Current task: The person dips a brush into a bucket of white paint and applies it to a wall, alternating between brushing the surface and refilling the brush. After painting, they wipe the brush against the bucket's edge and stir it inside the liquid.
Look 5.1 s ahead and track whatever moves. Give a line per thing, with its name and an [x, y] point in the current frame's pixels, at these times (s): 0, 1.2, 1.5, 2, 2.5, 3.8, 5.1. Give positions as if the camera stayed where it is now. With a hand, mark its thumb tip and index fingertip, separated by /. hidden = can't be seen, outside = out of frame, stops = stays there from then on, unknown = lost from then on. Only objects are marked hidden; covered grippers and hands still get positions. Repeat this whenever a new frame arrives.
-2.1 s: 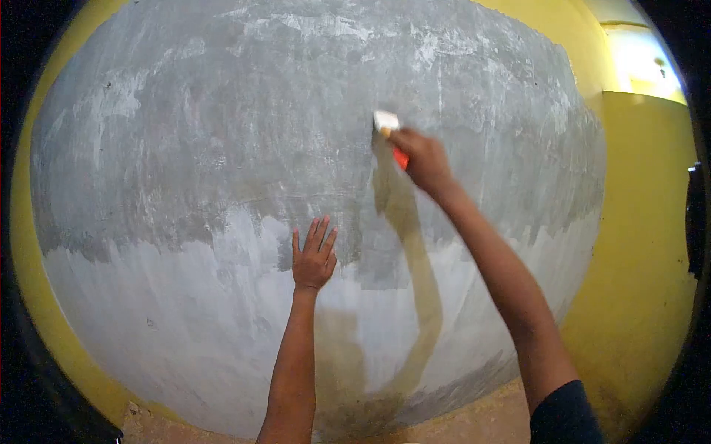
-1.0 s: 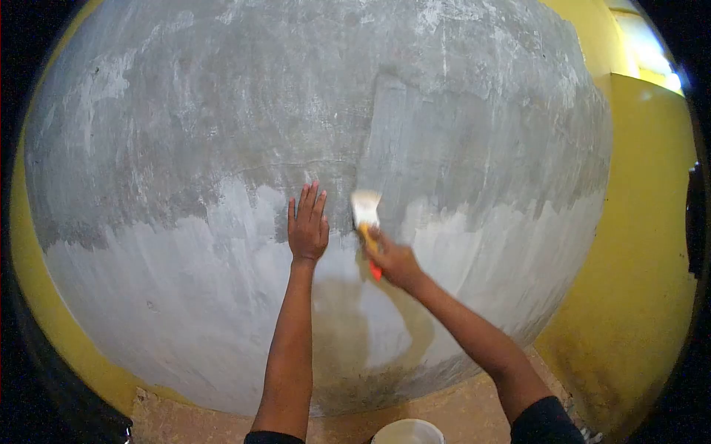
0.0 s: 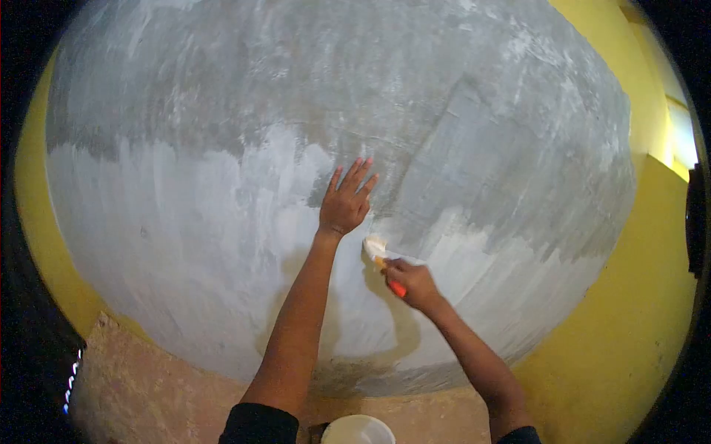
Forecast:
paintbrush with orange-tipped handle: [382, 264] [466, 131] [375, 250] [455, 116] [375, 259] [451, 106] [410, 173]
right hand: [389, 282]/[382, 269] [469, 143]/[466, 129] [374, 267]/[367, 251] [457, 128]/[455, 116] [380, 277]/[375, 265] [453, 116]/[450, 104] [405, 198]/[404, 184]

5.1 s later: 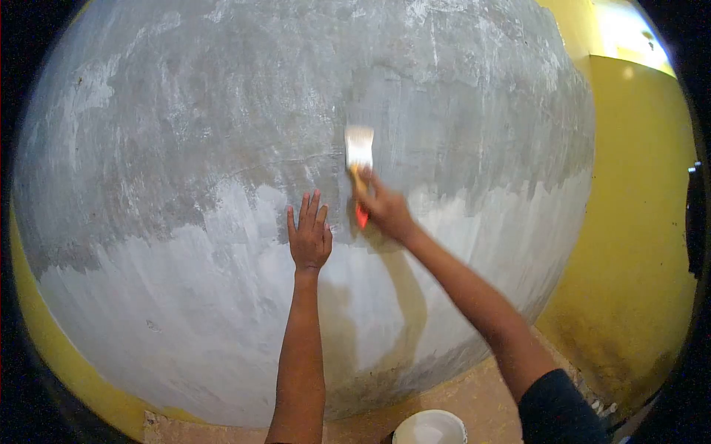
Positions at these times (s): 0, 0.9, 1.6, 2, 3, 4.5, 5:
paintbrush with orange-tipped handle: [359, 175] [444, 406] [461, 414] [436, 433] outside hidden outside
left hand: [324, 224]/[325, 204] [349, 407]/[356, 400] [396, 432]/[398, 428] outside/[394, 443] outside outside outside
right hand: [364, 200]/[357, 188] [454, 407]/[455, 404] [470, 409]/[469, 412] [443, 428]/[439, 429] outside [425, 443]/[423, 441] [436, 424]/[433, 422]

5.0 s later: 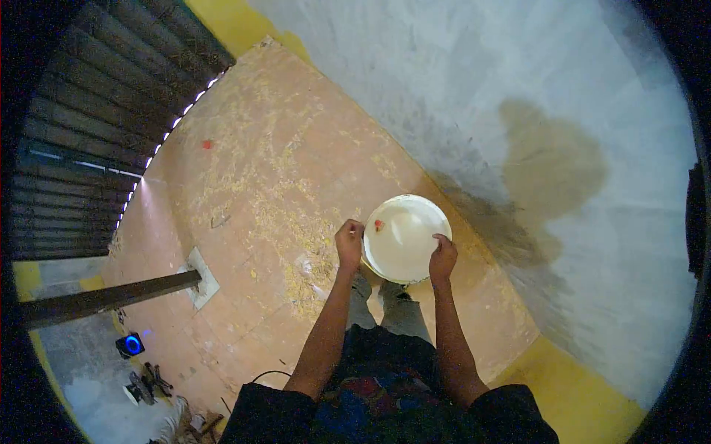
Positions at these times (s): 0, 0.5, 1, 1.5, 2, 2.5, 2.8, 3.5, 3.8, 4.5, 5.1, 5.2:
paintbrush with orange-tipped handle: [379, 226] [379, 226] [380, 224] [372, 222] [337, 169] [327, 157] stops
white paint bucket: [407, 239] [406, 239] [406, 243] [399, 236] [362, 181] [352, 165] stops
left hand: [364, 226]/[365, 227] [359, 222]/[367, 224] [388, 210]/[390, 207] [381, 202]/[379, 197] [345, 166]/[349, 167] [310, 123]/[312, 125] [260, 126]/[261, 129] [248, 122]/[257, 122] [262, 95]/[279, 95] [259, 71]/[285, 69] [221, 38]/[238, 22] [231, 39]/[242, 24]
right hand: [432, 240]/[435, 235] [447, 248]/[449, 248] [443, 247]/[435, 243] [433, 234]/[426, 234] [394, 176]/[392, 181] [386, 167]/[393, 169] [380, 157]/[378, 156] [308, 145]/[336, 124] [267, 126]/[275, 100] [253, 70]/[260, 53] [234, 27]/[239, 33] [234, 22]/[238, 28]

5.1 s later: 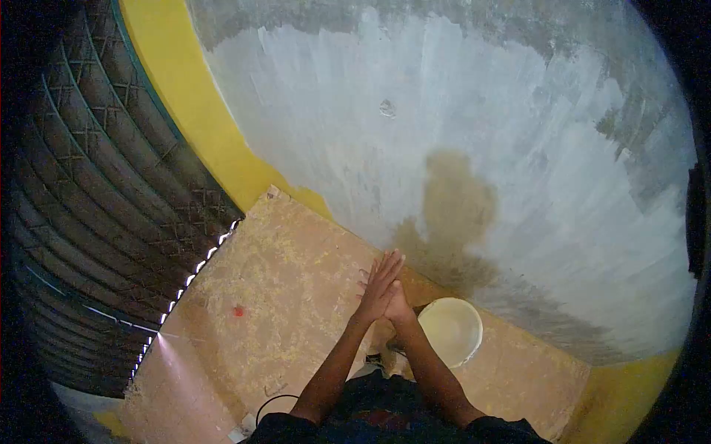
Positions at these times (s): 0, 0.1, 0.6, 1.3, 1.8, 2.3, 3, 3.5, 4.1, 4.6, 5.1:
paintbrush with orange-tipped handle: [422, 331] [422, 331] [422, 331] [421, 332] [423, 330] [422, 333] [430, 337] [438, 337] [434, 335] [442, 335] [438, 343]
left hand: [403, 283]/[401, 256] [398, 276]/[396, 252] [402, 288]/[403, 287] [423, 306]/[421, 308] stops
right hand: [399, 262]/[382, 257] [403, 258]/[384, 253] [443, 305]/[441, 302] [425, 327]/[427, 323] [428, 321]/[429, 317] [427, 327]/[428, 321] [436, 330]/[438, 327] [447, 325]/[445, 327] [441, 322]/[440, 325] [447, 321]/[447, 324] [446, 328]/[446, 331]

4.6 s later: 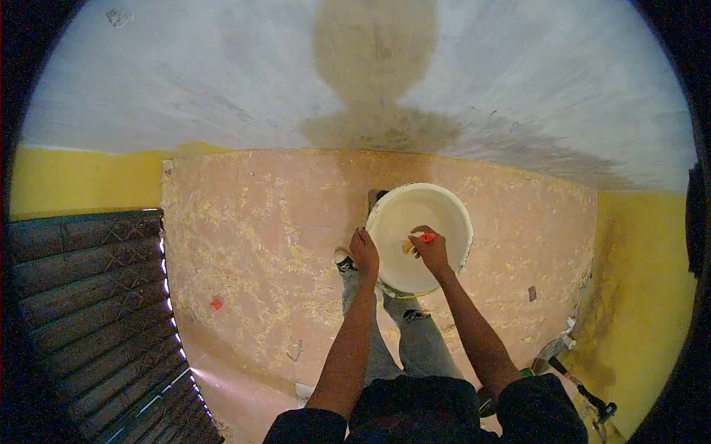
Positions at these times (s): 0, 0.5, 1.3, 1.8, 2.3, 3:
paintbrush with orange-tipped handle: [414, 243] [415, 250] [422, 243] [406, 250] [398, 247] [409, 252]
right hand: [408, 238]/[411, 242] [414, 241]/[416, 245] [419, 234]/[422, 240] [398, 247]/[404, 253] [394, 252]/[401, 245] [405, 247]/[410, 254]

